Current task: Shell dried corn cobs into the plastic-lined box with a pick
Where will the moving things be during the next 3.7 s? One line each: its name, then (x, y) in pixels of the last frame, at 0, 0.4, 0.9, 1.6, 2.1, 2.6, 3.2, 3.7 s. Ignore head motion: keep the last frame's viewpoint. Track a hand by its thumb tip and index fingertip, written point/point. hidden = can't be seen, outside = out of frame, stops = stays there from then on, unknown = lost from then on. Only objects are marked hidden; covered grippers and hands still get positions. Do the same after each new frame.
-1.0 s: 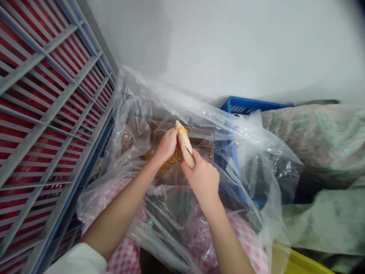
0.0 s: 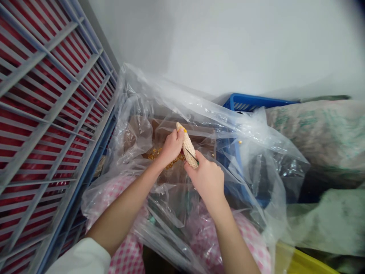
pale shelled corn cob: (187, 146) (186, 147) (186, 147) (184, 145) (185, 142) (184, 141) (180, 141) (178, 142)
left hand: (182, 129)/(182, 138) (182, 127)/(182, 138) (183, 127)/(185, 135) (181, 125)/(184, 125) (179, 124)/(184, 120) (174, 122)/(184, 120) (182, 123)/(180, 115) (169, 120)/(179, 120)
right hand: (190, 163)/(193, 156) (189, 164)/(193, 155) (190, 164)/(195, 152) (187, 162)/(192, 152) (185, 160)/(188, 150) (186, 159)/(192, 147) (178, 159)/(184, 158) (178, 161)/(182, 157)

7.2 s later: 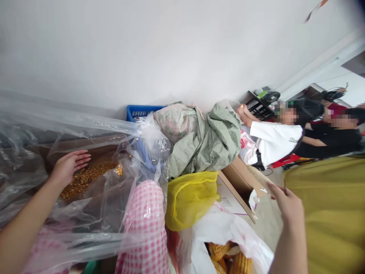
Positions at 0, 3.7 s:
white woven sack of corn: (224, 245) (240, 268)
left hand: (83, 157)/(88, 153) (200, 226)/(194, 230)

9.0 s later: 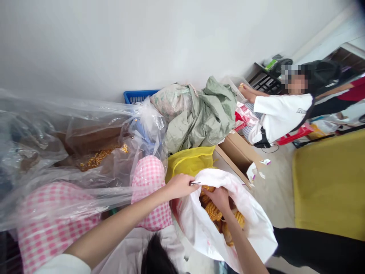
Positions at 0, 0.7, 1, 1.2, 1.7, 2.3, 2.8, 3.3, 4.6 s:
green-handled metal pick: (194, 183) (222, 197) hidden hidden hidden (212, 194) (198, 165) hidden (220, 189)
full yellow corn cob: hidden (250, 207) (234, 190) (230, 183) (214, 167) (229, 192) (229, 197) (280, 228) (278, 213)
left hand: (199, 185)/(193, 189) (239, 207)/(232, 218) (228, 197)/(231, 189) (225, 193)/(225, 178) (208, 176)/(209, 166) (215, 190)/(213, 191) (207, 163)/(205, 175) (240, 202)/(238, 208) (233, 188)/(232, 205)
right hand: (206, 186)/(210, 183) (289, 198)/(276, 190) (270, 195)/(250, 187) (233, 193)/(229, 201) (266, 208)/(262, 218) (244, 174)/(232, 171) (251, 185)/(241, 179) (354, 254)/(309, 214) (323, 231)/(313, 217)

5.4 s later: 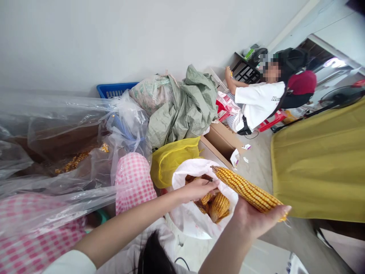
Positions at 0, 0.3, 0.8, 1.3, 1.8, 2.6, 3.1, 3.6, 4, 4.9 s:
green-handled metal pick: (206, 175) (207, 174) (210, 176) (213, 177) hidden hidden hidden hidden hidden hidden
full yellow corn cob: (250, 193) (246, 189) (247, 186) (235, 181) (251, 184) (244, 184) (234, 179) (239, 181) stops
left hand: (220, 179)/(216, 190) (224, 173)/(222, 185) (218, 199)/(210, 207) (230, 180)/(225, 178) (214, 181)/(211, 188) (211, 180)/(213, 181) (230, 173)/(228, 176) (220, 179)/(220, 179) (211, 183)/(211, 188) unknown
right hand: (288, 205)/(278, 191) (281, 205)/(274, 189) (277, 205)/(269, 193) (262, 200)/(245, 185) (255, 208)/(240, 190) (244, 204)/(245, 199) (225, 200)/(241, 201) (242, 203)/(239, 193) (239, 200)/(232, 188) (232, 201)/(243, 202)

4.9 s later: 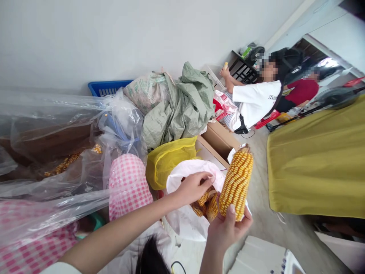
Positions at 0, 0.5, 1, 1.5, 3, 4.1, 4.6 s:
full yellow corn cob: (236, 184) (198, 174) (185, 178) (187, 182) (173, 200) (171, 213) (174, 210)
right hand: (230, 206)/(241, 206) (204, 191)/(210, 180) (211, 189)/(206, 190) (204, 187)/(207, 200) (185, 185)/(189, 197) (208, 190)/(207, 204) (196, 191)/(195, 201)

